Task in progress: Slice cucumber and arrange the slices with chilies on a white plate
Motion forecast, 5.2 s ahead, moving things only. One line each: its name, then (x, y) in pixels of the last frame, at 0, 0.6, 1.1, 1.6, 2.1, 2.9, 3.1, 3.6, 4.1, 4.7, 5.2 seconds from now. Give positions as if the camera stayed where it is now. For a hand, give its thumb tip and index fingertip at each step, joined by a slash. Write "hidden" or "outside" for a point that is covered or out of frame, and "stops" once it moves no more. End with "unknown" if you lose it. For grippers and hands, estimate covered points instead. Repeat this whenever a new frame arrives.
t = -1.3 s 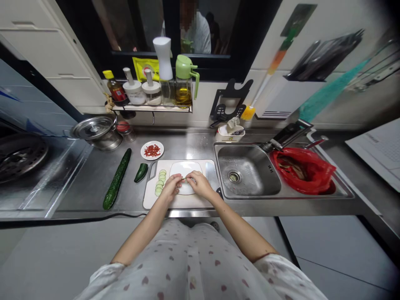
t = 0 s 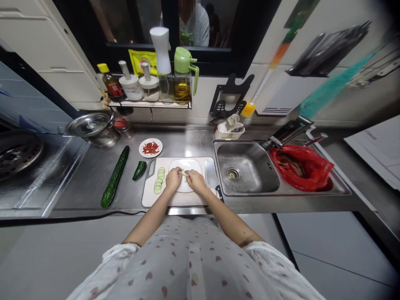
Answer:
left hand: (180, 174)/(182, 171) (181, 174)/(182, 172) (182, 170)/(183, 168) (182, 166)/(183, 163) (183, 164)/(183, 162) (183, 164)/(182, 162) (183, 164)/(182, 162) (182, 164)/(182, 162) (179, 164)/(178, 162) (155, 184)/(154, 182) (158, 190)/(153, 190)
right hand: (187, 176)/(185, 173) (186, 180)/(184, 176) (185, 176)/(185, 172) (185, 170)/(186, 167) (186, 169)/(186, 166) (186, 170)/(186, 168) (185, 169)/(186, 169) (185, 171)/(187, 168) (187, 170)/(188, 168) (197, 178)/(196, 175) (198, 180)/(196, 177)

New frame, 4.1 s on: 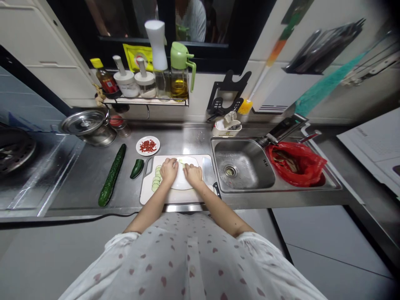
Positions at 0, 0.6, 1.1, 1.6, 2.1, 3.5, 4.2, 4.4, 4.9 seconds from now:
thin cucumber slice: (154, 187) (154, 187) (154, 189) (153, 189) (173, 179) (178, 173) (182, 165) stops
left hand: (176, 162)/(176, 160) (153, 182)/(152, 180) (156, 188)/(151, 188) (157, 187)/(154, 187) (174, 180)/(168, 179) (182, 173)/(179, 168) (181, 168)/(179, 164) (180, 166)/(179, 163) (179, 164)/(179, 161)
right hand: (185, 168)/(186, 166) (195, 176)/(194, 172) (196, 177)/(194, 174) (196, 178)/(193, 176) (182, 177)/(180, 173) (184, 171)/(185, 172) (189, 164)/(187, 164) (188, 162)/(186, 162) (188, 160)/(185, 160)

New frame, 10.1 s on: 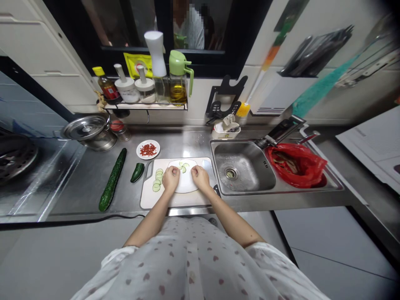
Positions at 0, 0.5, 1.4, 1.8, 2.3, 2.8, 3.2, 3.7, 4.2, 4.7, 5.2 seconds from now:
thin cucumber slice: (156, 188) (155, 188) (155, 188) (155, 188) (158, 184) (174, 182) (179, 180) (182, 180) (189, 177) stops
left hand: (177, 170)/(177, 170) (163, 186)/(163, 186) (156, 190)/(152, 188) (154, 191)/(153, 186) (158, 184)/(156, 183) (173, 182)/(173, 180) (177, 180)/(173, 175) (181, 177)/(180, 173) (190, 178)/(187, 172) (191, 176)/(191, 172) (192, 176)/(191, 175)
right hand: (193, 170)/(191, 171) (200, 178)/(198, 179) (200, 181)/(199, 182) (199, 182)/(197, 182) (198, 180)/(196, 181) (183, 180)/(180, 178) (182, 179)/(181, 179) (185, 181)/(183, 181) (193, 180)/(191, 181) stops

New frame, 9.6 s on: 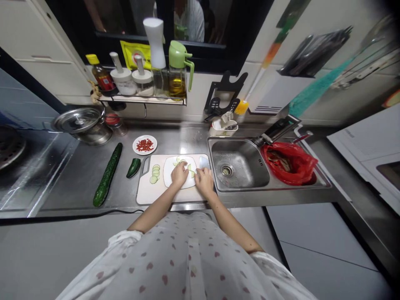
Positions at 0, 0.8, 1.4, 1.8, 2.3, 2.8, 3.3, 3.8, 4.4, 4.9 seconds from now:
thin cucumber slice: (153, 180) (153, 180) (152, 180) (154, 179) (168, 175) (175, 177) (176, 176) (181, 170) (186, 169) (189, 168)
left hand: (186, 170)/(187, 164) (162, 180)/(160, 178) (153, 181)/(149, 180) (153, 180)/(151, 181) (168, 175)/(165, 173) (171, 173)/(171, 175) (174, 174)/(175, 174) (181, 174)/(177, 170) (186, 171)/(182, 170) (188, 171)/(187, 170)
right hand: (196, 174)/(196, 170) (201, 176)/(199, 173) (200, 177)/(198, 175) (200, 177)/(197, 175) (181, 173)/(178, 168) (176, 173)/(177, 174) (176, 174)/(177, 175) (186, 171)/(185, 171) (191, 166)/(189, 168) (194, 167)/(193, 169)

